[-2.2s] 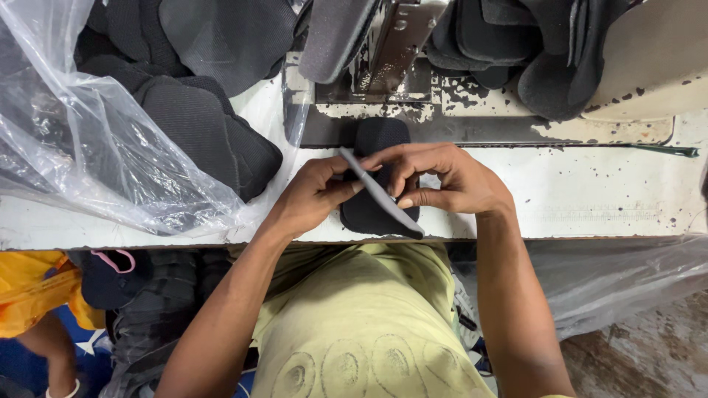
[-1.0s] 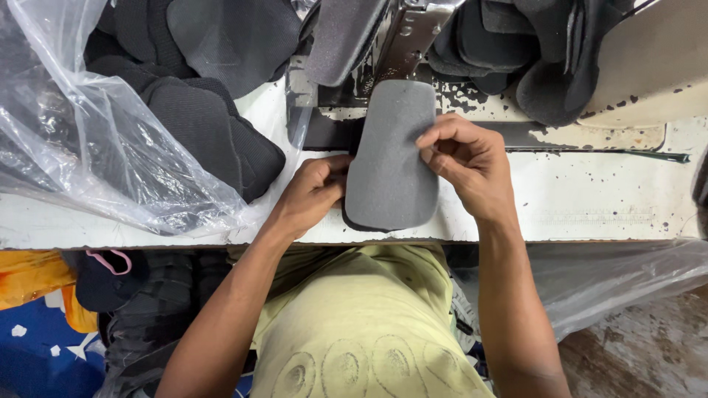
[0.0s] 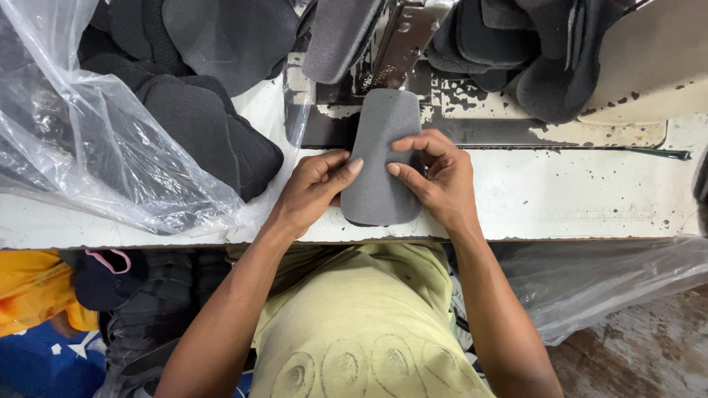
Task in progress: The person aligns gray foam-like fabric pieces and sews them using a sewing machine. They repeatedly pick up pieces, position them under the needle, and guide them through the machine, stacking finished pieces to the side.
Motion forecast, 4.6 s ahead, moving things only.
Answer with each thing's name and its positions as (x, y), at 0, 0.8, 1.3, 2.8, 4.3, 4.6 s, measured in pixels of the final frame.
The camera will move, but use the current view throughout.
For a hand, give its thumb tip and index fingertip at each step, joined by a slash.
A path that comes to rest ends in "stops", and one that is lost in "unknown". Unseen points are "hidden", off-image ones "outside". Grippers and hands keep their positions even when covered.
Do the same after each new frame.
light gray foam piece: (383, 157) (384, 162) (382, 162) (409, 205) (355, 35) (362, 53)
left hand: (355, 164)/(369, 171) (366, 178)/(372, 168) (368, 190)/(371, 172) (387, 237)/(375, 160) (369, 107)/outside (376, 107)/outside
right hand: (388, 171)/(394, 150) (388, 174)/(393, 156) (387, 173)/(392, 153) (427, 174)/(438, 158) (436, 16)/outside (426, 11)/outside

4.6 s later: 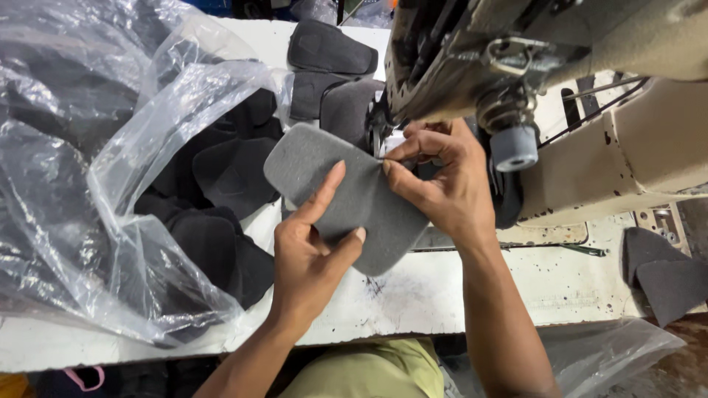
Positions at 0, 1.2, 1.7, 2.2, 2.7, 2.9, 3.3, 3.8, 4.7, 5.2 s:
light gray foam piece: (346, 199) (355, 190) (356, 181) (341, 161) (335, 151) (335, 154) (342, 149) (340, 128) (329, 110) (309, 128)
left hand: (359, 236)/(343, 166) (356, 227)/(346, 153) (352, 219)/(347, 146) (325, 205)/(342, 136) (318, 194)/(336, 126) (316, 196)/(336, 130) (321, 185)/(350, 127) (319, 162)/(351, 107) (320, 150)/(339, 86) (314, 166)/(316, 99)
right hand: (387, 172)/(394, 156) (393, 158)/(393, 131) (398, 151)/(396, 132) (633, 214)/(646, 218) (676, 210)/(683, 212) (660, 216)/(687, 213) (683, 220)/(695, 210) (702, 210)/outside outside outside

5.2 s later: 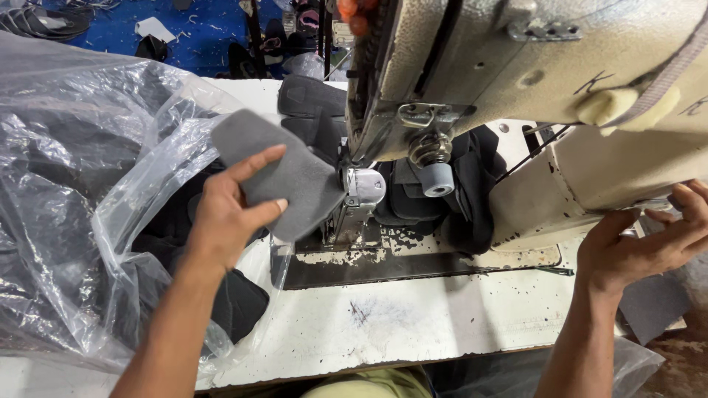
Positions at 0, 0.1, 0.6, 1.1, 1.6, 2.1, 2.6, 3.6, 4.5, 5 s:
light gray foam piece: (279, 177) (273, 187) (273, 216) (271, 178) (273, 169) (273, 194) (266, 194) (278, 177) (299, 239) (307, 236)
left hand: (284, 209)/(284, 152) (291, 220)/(286, 169) (303, 241)/(291, 202) (281, 214)/(287, 169) (281, 207)/(292, 163) (294, 227)/(295, 184) (296, 225)/(289, 184) (259, 196)/(218, 158) (300, 277)/(280, 241) (312, 277)/(299, 242)
right hand: (643, 215)/(671, 193) (641, 212)/(673, 195) (635, 225)/(654, 215) (622, 236)/(648, 214) (613, 220)/(638, 203) (618, 219)/(645, 205) (628, 222)/(658, 194) (625, 223)/(644, 204) (634, 225)/(653, 200) (637, 225)/(663, 195)

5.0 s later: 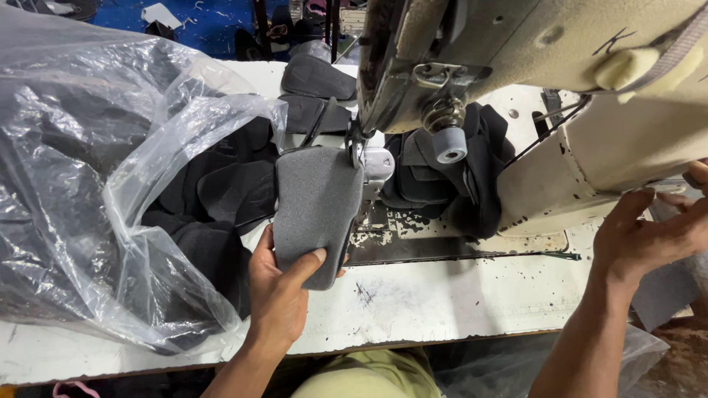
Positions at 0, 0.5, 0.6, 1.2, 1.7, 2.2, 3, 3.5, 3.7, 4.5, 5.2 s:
light gray foam piece: (316, 213) (318, 206) (319, 205) (320, 183) (323, 183) (315, 169) (318, 173) (322, 174) (314, 174) stops
left hand: (321, 252)/(309, 217) (328, 243)/(317, 207) (325, 241)/(315, 206) (328, 225)/(310, 189) (331, 221)/(315, 188) (326, 208)/(311, 174) (325, 214)/(309, 177) (302, 227)/(288, 212) (284, 250)/(273, 222) (316, 257)/(302, 234) (318, 255)/(303, 237)
right hand: (656, 208)/(685, 176) (654, 198)/(686, 170) (654, 198)/(684, 168) (658, 199)/(683, 178) (656, 203)/(675, 186) (662, 202)/(688, 173) (656, 186)/(679, 175) (648, 201)/(672, 185) (645, 200)/(673, 181) (661, 194)/(696, 173) (608, 205)/(616, 193)

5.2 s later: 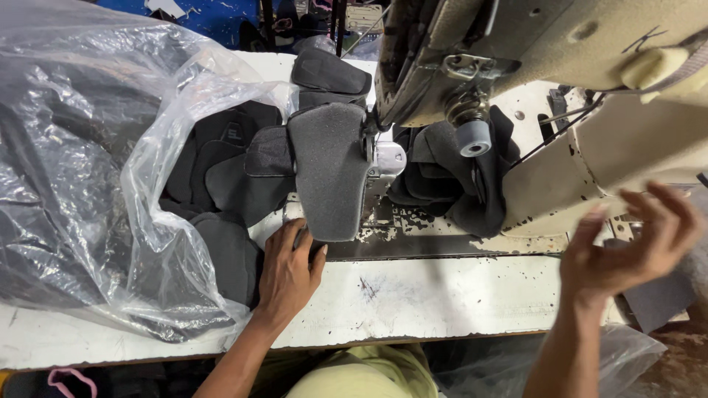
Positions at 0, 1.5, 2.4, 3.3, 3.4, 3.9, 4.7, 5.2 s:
dark gray foam piece: hidden hidden (463, 198) (476, 198) (480, 217) (411, 273) (356, 276) (374, 262)
left hand: (324, 250)/(309, 231) (325, 249)/(315, 230) (325, 250)/(316, 233) (325, 247)/(316, 232) (325, 248)/(316, 232) (351, 276)/(366, 293) (359, 272)/(331, 236) (252, 268)/(230, 219)
right hand: (615, 204)/(624, 192) (452, 165)/(465, 142) (446, 157)/(463, 145) (474, 189)/(491, 177) (479, 194)/(488, 188) (496, 277)/(437, 254) (373, 273)/(370, 257) (385, 262)/(382, 254)

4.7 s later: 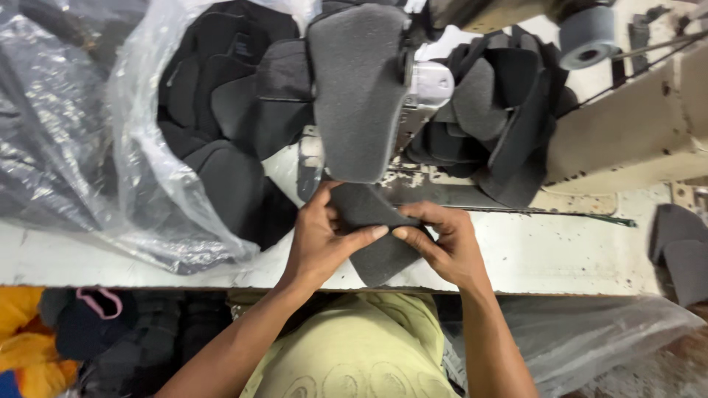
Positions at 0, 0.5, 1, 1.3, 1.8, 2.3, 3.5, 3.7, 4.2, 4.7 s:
dark gray foam piece: (376, 232) (395, 219) (385, 218) (388, 232) (422, 218) (412, 196) (412, 211) (389, 204) (387, 215) (383, 217)
black fabric shoe tongue with label: (232, 193) (237, 198) (255, 217) (338, 225) (381, 215) (389, 243) (361, 228) (372, 260) (376, 266) (375, 269)
left hand: (381, 228)/(353, 185) (264, 210)/(243, 154) (272, 219)/(276, 208) (382, 286)/(391, 270) (373, 269)/(364, 234) (358, 256)/(351, 234) (354, 237)/(363, 219) (345, 221)/(360, 217) (350, 211)/(362, 217) (361, 229)/(359, 210)
right hand: (395, 231)/(394, 213) (407, 220)/(406, 211) (409, 227)/(400, 218) (387, 234)/(382, 236) (412, 235)/(412, 235) (431, 223)/(429, 225) (420, 246)/(425, 212) (388, 239)/(396, 203) (390, 243)/(394, 213) (386, 245)/(391, 215)

